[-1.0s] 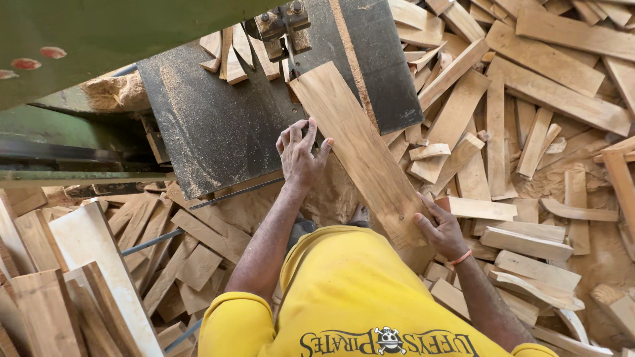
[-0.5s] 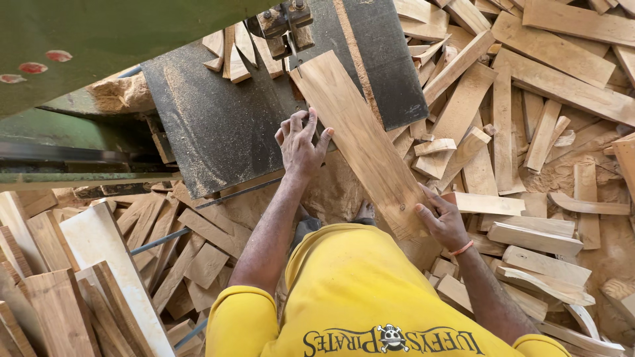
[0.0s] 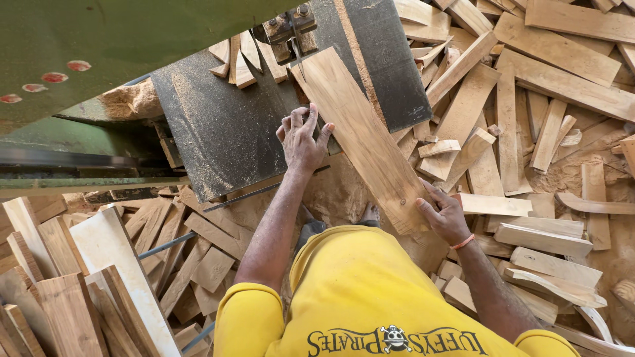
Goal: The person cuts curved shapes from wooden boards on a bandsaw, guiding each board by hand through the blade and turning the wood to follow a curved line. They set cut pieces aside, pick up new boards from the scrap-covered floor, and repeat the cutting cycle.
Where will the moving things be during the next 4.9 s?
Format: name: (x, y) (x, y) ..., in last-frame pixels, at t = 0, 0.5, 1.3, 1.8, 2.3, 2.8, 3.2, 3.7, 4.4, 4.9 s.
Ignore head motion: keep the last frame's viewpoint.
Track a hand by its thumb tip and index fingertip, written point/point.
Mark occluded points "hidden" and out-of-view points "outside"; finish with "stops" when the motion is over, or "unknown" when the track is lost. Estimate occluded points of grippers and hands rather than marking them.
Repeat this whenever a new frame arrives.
long light wooden board: (362, 139) (359, 133) (354, 121) (349, 112) (343, 105) (340, 96) (339, 86) (345, 99) (352, 80) (351, 78)
left hand: (333, 126)/(311, 107) (330, 120)/(312, 124) (328, 112)/(312, 124) (337, 126)/(318, 134) (331, 117)/(313, 134) (327, 106)/(308, 127) (328, 118)/(307, 135) (342, 139)/(319, 153) (350, 117)/(331, 136) (355, 120)/(332, 139)
right hand: (418, 202)/(420, 179) (412, 195)/(413, 174) (403, 182)/(406, 162) (397, 174)/(401, 155) (390, 167)/(393, 148) (384, 159)/(390, 139) (379, 149)/(385, 129) (391, 162)/(395, 136) (397, 141)/(399, 116) (396, 143)/(399, 118)

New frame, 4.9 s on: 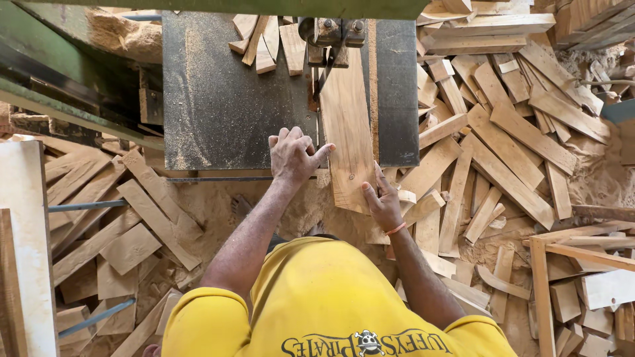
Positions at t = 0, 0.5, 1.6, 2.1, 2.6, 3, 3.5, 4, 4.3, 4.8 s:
long light wooden board: (344, 112) (346, 111) (342, 97) (343, 94) (338, 97) (335, 90) (335, 85) (334, 81) stops
left hand: (335, 151)/(308, 160) (334, 156)/(308, 161) (331, 151)/(306, 160) (330, 150)/(305, 159) (325, 153)/(301, 161) stops
right hand: (364, 184)/(373, 163) (363, 185)/(373, 162) (354, 163)/(366, 144) (330, 195)/(374, 149) (324, 179)/(362, 136) (322, 172)/(359, 129) (318, 166)/(357, 125) (316, 159)/(355, 121) (317, 153)/(355, 119) (317, 159)/(357, 123)

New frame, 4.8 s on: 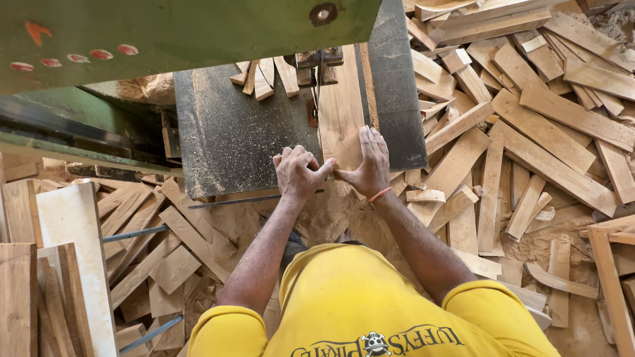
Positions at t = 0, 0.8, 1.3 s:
left hand: (334, 163)/(313, 174) (330, 158)/(312, 170) (321, 158)/(309, 168)
right hand: (329, 169)/(365, 128) (325, 157)/(362, 117) (322, 157)/(358, 114)

